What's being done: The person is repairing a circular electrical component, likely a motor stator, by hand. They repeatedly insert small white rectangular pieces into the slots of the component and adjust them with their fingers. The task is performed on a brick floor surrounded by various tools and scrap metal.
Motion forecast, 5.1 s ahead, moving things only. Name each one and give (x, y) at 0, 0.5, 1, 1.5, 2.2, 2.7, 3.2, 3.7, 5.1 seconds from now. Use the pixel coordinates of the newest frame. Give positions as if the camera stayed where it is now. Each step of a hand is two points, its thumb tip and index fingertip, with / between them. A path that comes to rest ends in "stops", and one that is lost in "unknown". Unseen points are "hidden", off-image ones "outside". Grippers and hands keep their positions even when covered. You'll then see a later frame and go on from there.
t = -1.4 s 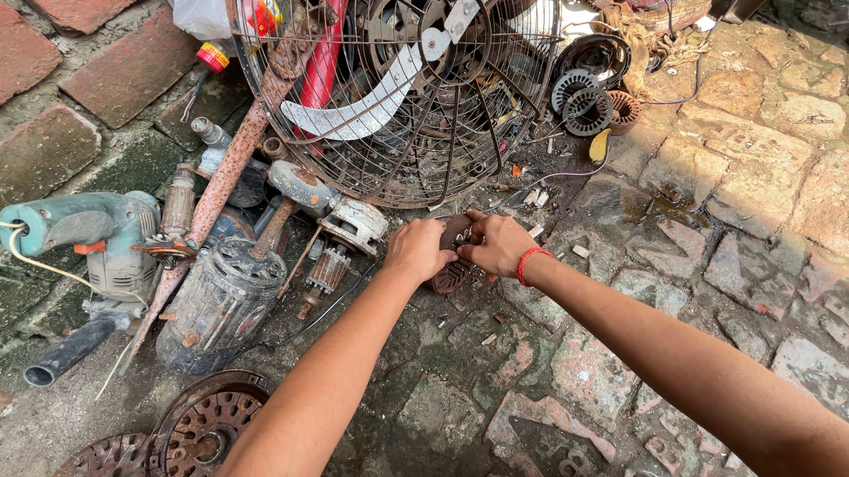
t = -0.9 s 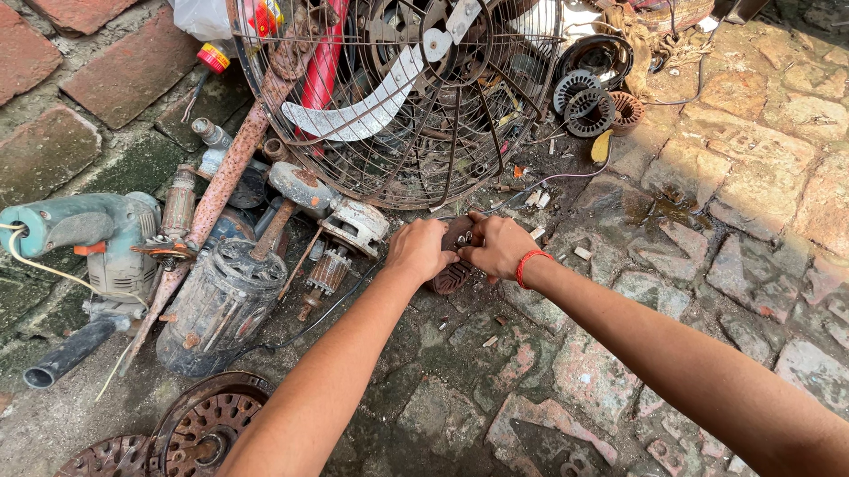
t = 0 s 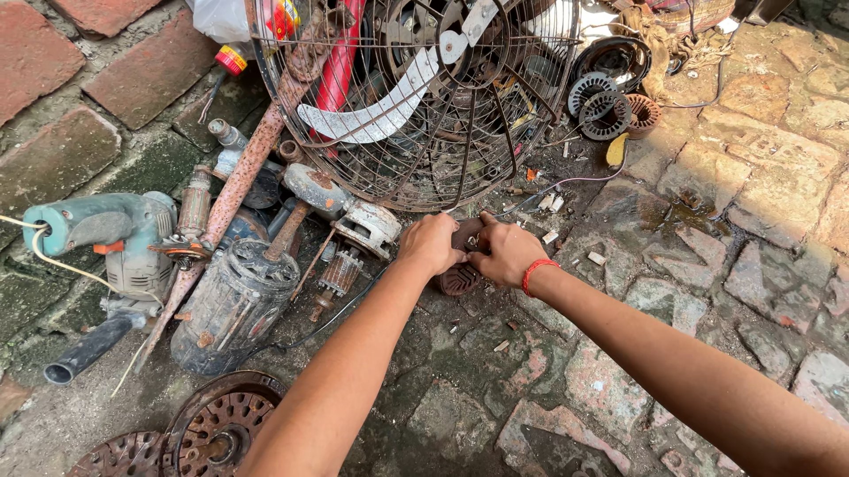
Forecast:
short dark metal tool: hidden (494, 244) (491, 242) (489, 241) (491, 240) (492, 240) hidden hidden (470, 222)
right hand: (473, 258)/(483, 252) (489, 265)/(483, 253) (477, 261)/(479, 247) (475, 260)/(474, 246) (479, 257)/(468, 237) (484, 258)/(489, 252) (482, 256)/(487, 240) (481, 258)/(490, 248) (461, 244)/(476, 227)

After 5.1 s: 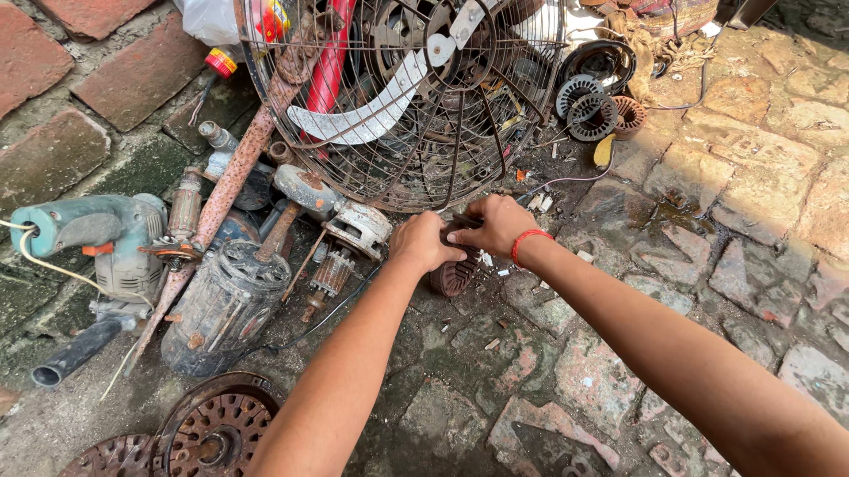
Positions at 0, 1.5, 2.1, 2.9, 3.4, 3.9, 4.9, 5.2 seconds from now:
short dark metal tool: (464, 221) (483, 229) (480, 226) stops
left hand: (462, 259)/(439, 230) (439, 241)/(446, 240) (441, 244)/(449, 243) (439, 242)/(448, 237) (437, 248)/(443, 238) (443, 244)/(447, 237) (434, 244)/(444, 239) (436, 224)/(446, 222)
right hand: (456, 242)/(470, 226) (467, 258)/(482, 233) (465, 256)/(480, 231) (464, 255)/(474, 227) (462, 256)/(475, 226) (462, 256)/(475, 227) (462, 256)/(477, 227) (460, 250)/(477, 221)

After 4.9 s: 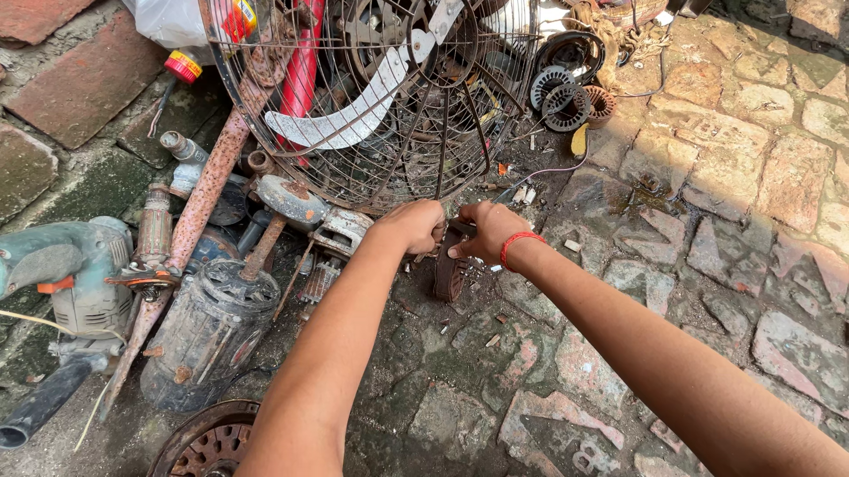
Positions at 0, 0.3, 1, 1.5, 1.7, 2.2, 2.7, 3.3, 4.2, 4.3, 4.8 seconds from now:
rusty slotted motor stator: (448, 264) (450, 264) (448, 267) (450, 271) (437, 269) (431, 264) (433, 264) stops
short dark metal tool: (463, 228) (464, 225) (465, 228) (463, 229) (469, 226) (454, 233) (464, 239) (464, 249) (466, 248) (465, 248) hidden
left hand: (423, 248)/(433, 242) (422, 226)/(431, 224) (387, 222)/(393, 223) (450, 267)/(439, 239) (429, 269)/(426, 245) (408, 264)/(410, 233) (424, 263)/(414, 228) (430, 265)/(419, 230) (437, 265)/(424, 234) stops
right hand: (455, 259)/(465, 227) (453, 252)/(465, 221) (452, 255)/(464, 223) (450, 253)/(461, 227) (458, 247)/(468, 237) (442, 249)/(448, 226) (456, 252)/(458, 234) (447, 269)/(459, 253) (449, 261)/(465, 254) (450, 261)/(468, 255) (449, 255)/(471, 261)

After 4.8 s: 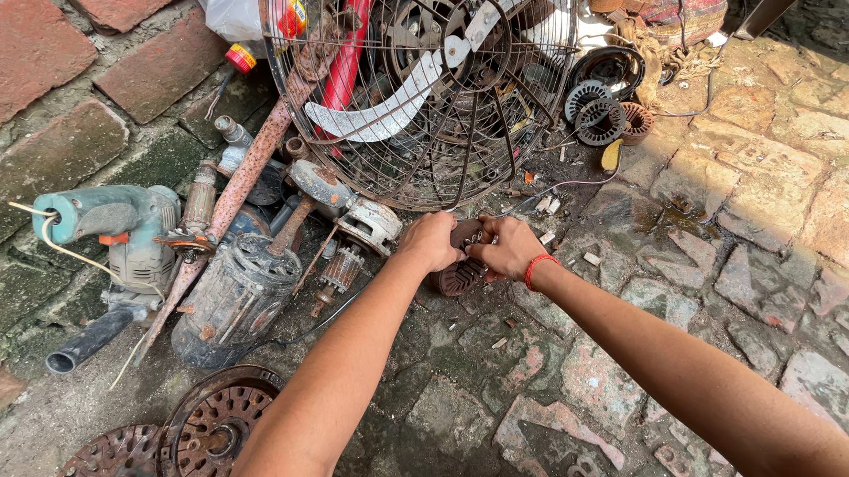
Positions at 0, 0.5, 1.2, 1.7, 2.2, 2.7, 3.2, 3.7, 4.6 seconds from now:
right hand: (472, 250)/(493, 258) (473, 245)/(490, 249) (479, 242)/(489, 245) (476, 244)/(475, 230) (478, 248)/(498, 249) (471, 245)/(487, 246) (467, 247)/(465, 233) (469, 249)/(490, 248) (471, 245)/(491, 246)

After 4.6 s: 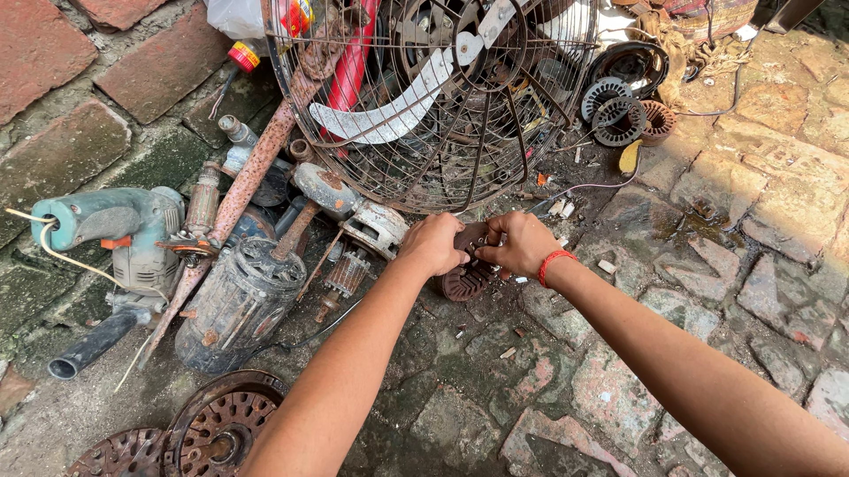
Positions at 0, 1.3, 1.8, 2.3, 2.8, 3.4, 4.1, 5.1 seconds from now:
rusty slotted motor stator: (466, 265) (472, 270) (473, 272) (483, 274) (481, 274) (457, 273) (468, 271) (471, 270)
short dark metal tool: hidden (489, 227) (500, 228) (512, 233) (510, 231) (501, 241) (496, 253) (503, 252)
left hand: (468, 262)/(460, 229) (457, 249)/(468, 237) (462, 252)/(471, 243) (475, 260)/(471, 250) (444, 246)/(452, 194) (448, 278)/(452, 236) (465, 265)/(460, 234) (466, 268)/(465, 232)
right hand: (479, 253)/(499, 255) (468, 246)/(493, 231) (476, 254)/(499, 233) (489, 262)/(511, 237) (485, 257)/(509, 236) (481, 268)/(491, 238) (489, 272)/(490, 248) (478, 269)/(496, 263)

